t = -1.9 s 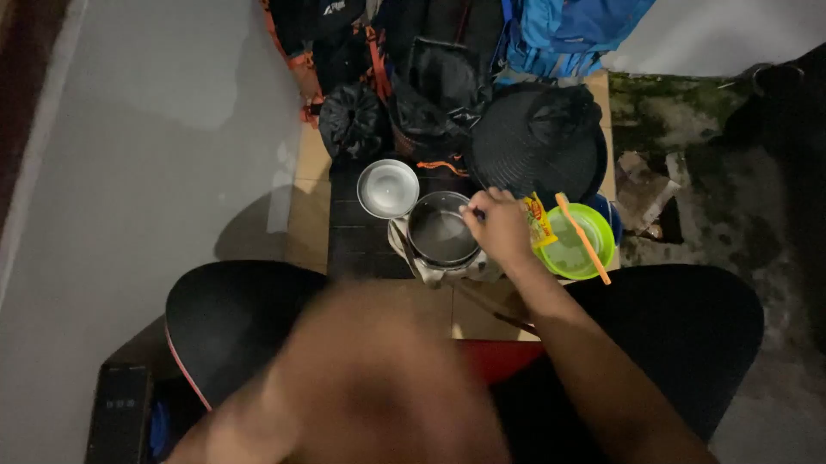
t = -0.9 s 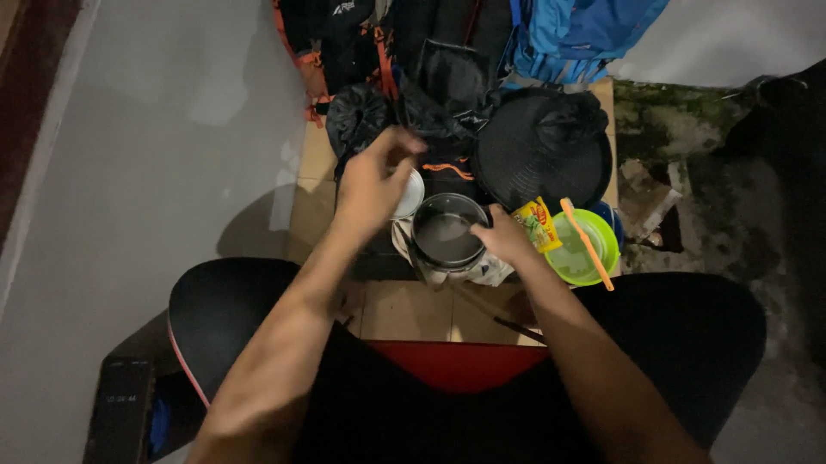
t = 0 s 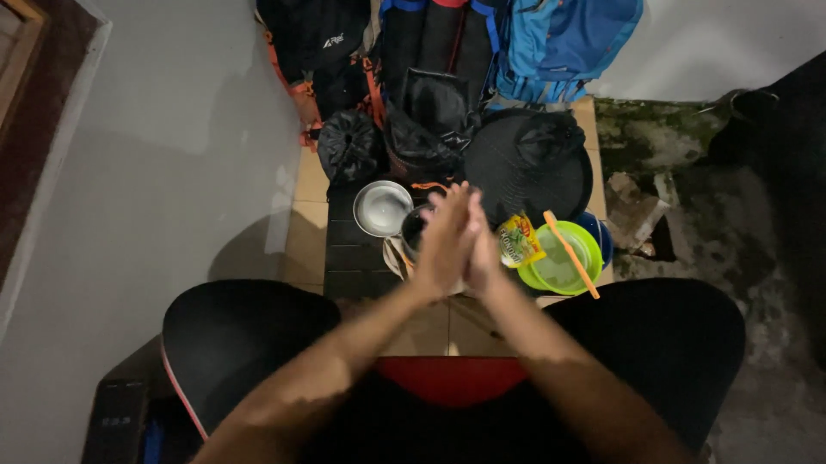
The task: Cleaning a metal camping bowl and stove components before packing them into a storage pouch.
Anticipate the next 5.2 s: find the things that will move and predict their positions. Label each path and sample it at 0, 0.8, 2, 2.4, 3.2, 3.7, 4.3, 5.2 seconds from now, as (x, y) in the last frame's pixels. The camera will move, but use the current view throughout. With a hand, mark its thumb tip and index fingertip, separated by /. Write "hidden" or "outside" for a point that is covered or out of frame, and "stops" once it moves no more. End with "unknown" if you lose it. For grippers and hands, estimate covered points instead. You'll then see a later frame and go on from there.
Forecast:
silver pot lid with black knob: (382, 208) (382, 208) (382, 208) (382, 208) (415, 189) (452, 228) (450, 236) (447, 236)
dark nested camping pot set with orange handle: (416, 229) (416, 229) (445, 240) (445, 242) (453, 243) (462, 248) stops
left hand: (471, 217)/(474, 203) (379, 221)/(370, 192) (411, 236)/(419, 203) (415, 219)/(415, 202) (394, 214)/(386, 200) (425, 256)/(456, 217) (445, 269)/(440, 208) (444, 243)/(439, 229)
right hand: (469, 188)/(449, 192) (464, 235)/(485, 206) (458, 260)/(476, 203) (463, 242)/(465, 211) (466, 240)/(465, 215) (469, 240)/(466, 213) (478, 240)/(466, 216) (473, 242)/(467, 220)

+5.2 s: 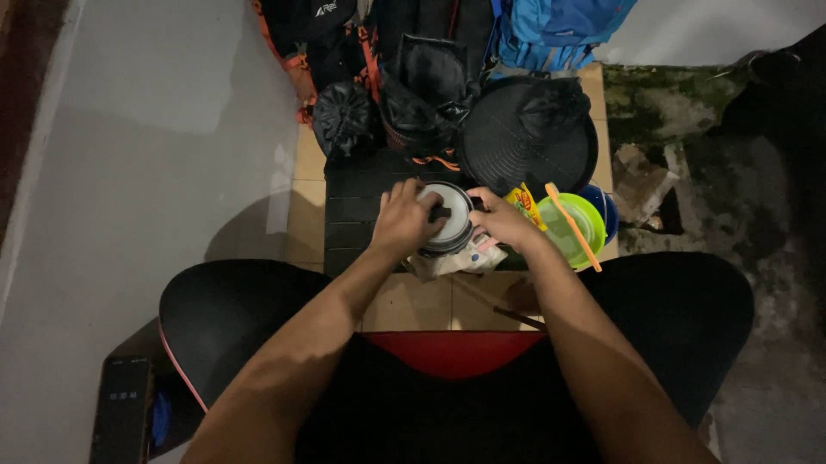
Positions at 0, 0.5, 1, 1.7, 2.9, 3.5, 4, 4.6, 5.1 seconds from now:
left hand: (442, 220)/(437, 206) (444, 221)/(444, 204) (443, 220)/(444, 204) (429, 215)/(435, 190) (412, 213)/(400, 193) (411, 203)/(418, 198) (413, 199)/(418, 196) stops
right hand: (471, 218)/(466, 196) (473, 217)/(468, 196) (473, 218)/(465, 196) (450, 224)/(468, 198) (466, 227)/(457, 194) (450, 221)/(455, 200) (459, 204)/(461, 192) (431, 223)/(434, 210) (437, 223)/(441, 210)

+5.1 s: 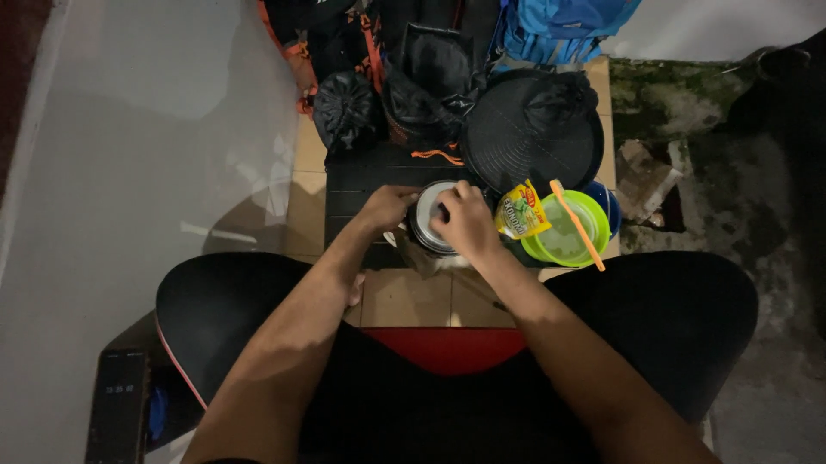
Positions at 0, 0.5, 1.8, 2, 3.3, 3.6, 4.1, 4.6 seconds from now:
silver pot lid with black knob: (440, 213) (440, 212) (445, 206) (447, 206) (363, 167) (357, 171) stops
dark nested camping pot set with orange handle: (439, 219) (441, 218) (445, 215) (447, 215) (365, 178) (357, 179) stops
black fabric storage pouch: (431, 76) (431, 76) (431, 76) (431, 76) (431, 76) (431, 76) (425, 59) (453, 218)
left hand: (419, 194)/(422, 193) (418, 196)/(424, 192) (440, 206)/(411, 193) (444, 210)/(422, 206) (356, 168)/(330, 160) (379, 160)/(370, 172) (392, 177)/(386, 164) (428, 183)/(426, 176)
right hand: (439, 217)/(443, 203) (438, 213)/(440, 204) (456, 207)/(476, 200) (443, 207)/(461, 192) (446, 226)/(442, 222) (444, 174)/(447, 168) (442, 79)/(448, 77) (504, 183)/(514, 180)

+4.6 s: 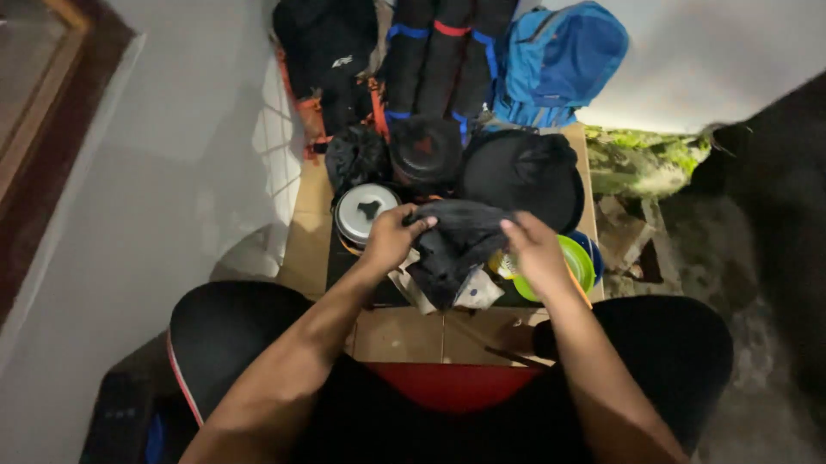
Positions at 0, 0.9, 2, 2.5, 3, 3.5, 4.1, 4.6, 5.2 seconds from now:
black fabric storage pouch: (456, 247) (455, 232) (458, 237) (449, 239) (463, 243) (435, 215) (445, 241) (432, 250) (432, 267)
left hand: (430, 219)/(428, 213) (432, 211)/(435, 206) (448, 255)/(445, 224) (426, 240)/(438, 230) (411, 225)/(422, 217) (381, 221)/(380, 206) (387, 233)/(396, 216) (387, 244)/(418, 226) (402, 271)/(403, 272)
right hand: (500, 219)/(507, 219) (483, 214)/(488, 207) (474, 228)/(471, 207) (457, 248)/(458, 221) (503, 219)/(506, 214) (489, 235)/(494, 233) (498, 230)/(499, 213) (475, 261)/(472, 246) (401, 211)/(417, 195)

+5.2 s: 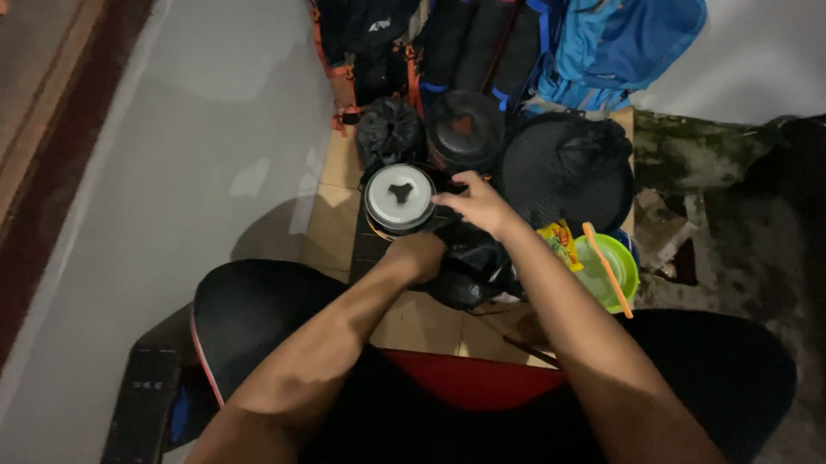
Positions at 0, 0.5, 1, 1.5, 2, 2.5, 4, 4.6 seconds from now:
silver pot lid with black knob: (400, 193) (395, 193) (413, 194) (456, 182) (540, 244) (536, 226) (518, 241) (519, 240)
dark nested camping pot set with orange handle: (400, 202) (396, 200) (407, 200) (445, 186) (529, 251) (530, 234) (517, 253) (519, 250)
black fabric storage pouch: (467, 264) (454, 263) (458, 267) (467, 265) (475, 295) stops
left hand: (432, 261)/(432, 263) (426, 270)/(423, 274) (442, 273)/(426, 278) (440, 273)/(427, 274) (437, 169)/(450, 167) (476, 217)/(468, 190) (484, 209)/(483, 200) (488, 212)/(488, 197)
right hand: (436, 199)/(454, 182) (406, 200)/(430, 193) (429, 192)/(431, 196) (473, 185)/(472, 180) (557, 225)/(546, 231) (547, 224)/(535, 226) (517, 212)/(534, 210) (520, 217)/(532, 209)

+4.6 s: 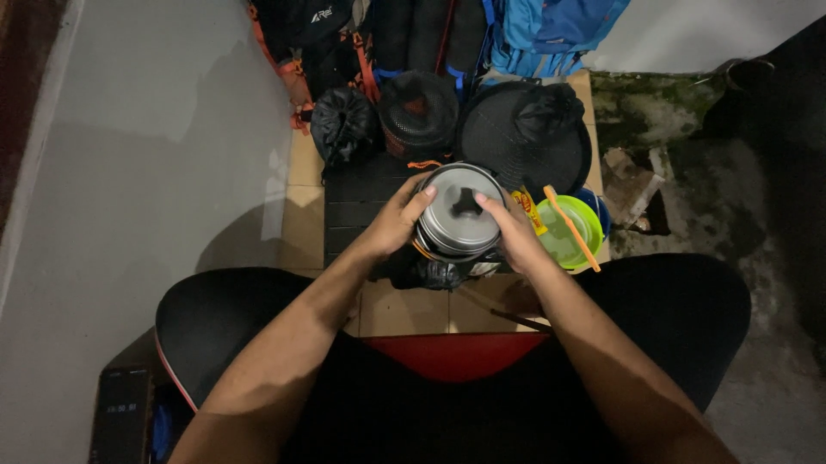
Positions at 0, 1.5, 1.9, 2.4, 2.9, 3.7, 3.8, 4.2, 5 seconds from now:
silver pot lid with black knob: (463, 205) (474, 224) (471, 223) (489, 206) (499, 221) (451, 225) (448, 226) (453, 224) (438, 211)
dark nested camping pot set with orange handle: (460, 214) (466, 228) (467, 228) (477, 213) (483, 228) (451, 233) (449, 234) (452, 237) (445, 245)
black fabric storage pouch: (426, 267) (426, 267) (426, 267) (426, 267) (423, 248) (409, 219) (410, 219) (418, 213) (461, 209)
left hand: (439, 185)/(441, 171) (449, 229)/(446, 179) (448, 227)/(448, 179) (422, 182)/(432, 179) (415, 222)/(420, 214) (412, 233)/(436, 187) (418, 238)/(444, 194) (425, 243)/(457, 202) (444, 249)/(475, 206)
right hand: (469, 185)/(486, 177) (479, 212)/(487, 196) (473, 224)/(482, 208) (496, 206)/(495, 200) (508, 216)/(498, 218) (440, 218)/(477, 214) (433, 217)/(471, 211) (443, 217)/(466, 213) (441, 209)/(443, 216)

